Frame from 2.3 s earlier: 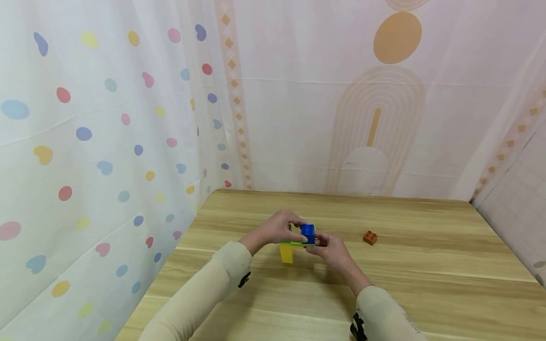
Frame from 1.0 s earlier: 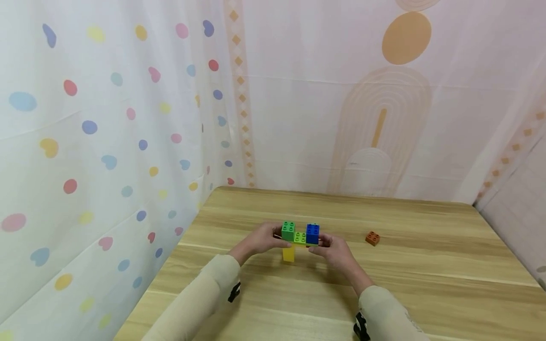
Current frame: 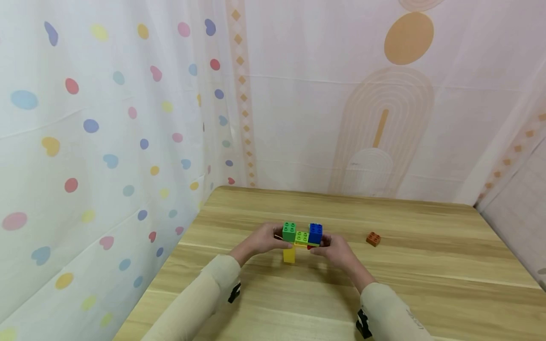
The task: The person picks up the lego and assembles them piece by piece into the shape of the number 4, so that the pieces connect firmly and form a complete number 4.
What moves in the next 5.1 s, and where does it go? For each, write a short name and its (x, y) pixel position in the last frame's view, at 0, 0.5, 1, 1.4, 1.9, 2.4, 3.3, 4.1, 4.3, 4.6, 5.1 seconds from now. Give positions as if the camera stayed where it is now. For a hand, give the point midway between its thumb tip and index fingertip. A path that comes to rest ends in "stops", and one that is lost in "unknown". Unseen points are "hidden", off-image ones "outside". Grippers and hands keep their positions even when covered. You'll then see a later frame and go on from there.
right hand: (298, 244) (297, 244) (297, 243) (297, 242) (298, 239) (297, 239) (296, 239) (298, 238) (304, 237) (306, 233) (303, 224)

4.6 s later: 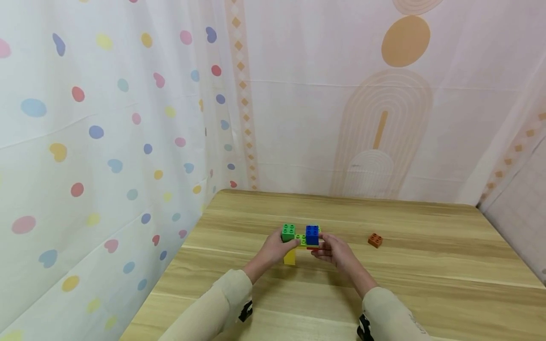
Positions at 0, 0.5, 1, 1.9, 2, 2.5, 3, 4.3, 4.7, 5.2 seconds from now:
brown square lego brick: (375, 241) (375, 241) (375, 241) (375, 241) (375, 241) (375, 241) (375, 240) (296, 220) (287, 227) (284, 228)
right hand: (308, 234) (305, 226) (299, 230) (299, 230) (301, 229) (335, 221) (365, 235) (283, 220) (273, 227) (272, 228)

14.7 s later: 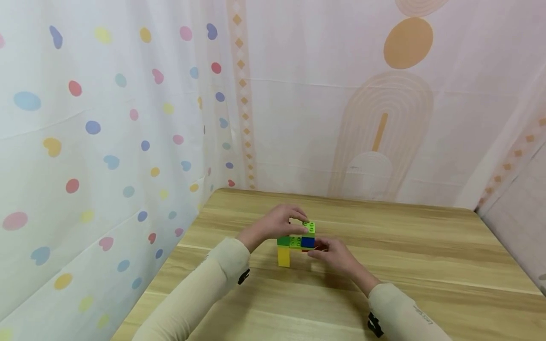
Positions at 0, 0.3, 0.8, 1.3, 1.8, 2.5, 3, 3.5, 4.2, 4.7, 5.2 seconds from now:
lime green square lego brick: (310, 228) (309, 229) (309, 229) (309, 228) (310, 228) (311, 229) (310, 229) (310, 228) (306, 232) (301, 234) (288, 251)
left hand: (296, 227) (296, 228) (295, 229) (292, 222) (271, 229) (275, 241) (274, 241) (274, 240) (267, 242) (277, 250) (277, 245)
right hand: (294, 247) (293, 247) (293, 248) (294, 247) (297, 247) (296, 247) (296, 248) (296, 247) (293, 250) (287, 255) (278, 254)

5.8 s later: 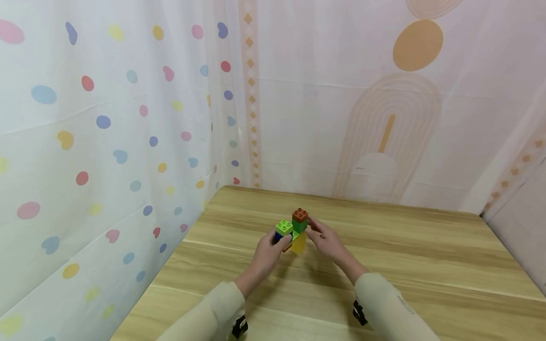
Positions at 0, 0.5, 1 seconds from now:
multicolored lego assembly with yellow stem: (294, 236) (310, 238) (325, 244)
brown square lego brick: (299, 216) (315, 214) (334, 222)
lime green square lego brick: (283, 227) (295, 218) (312, 220)
left hand: (278, 230) (287, 221) (298, 223)
right hand: (294, 222) (308, 222) (323, 231)

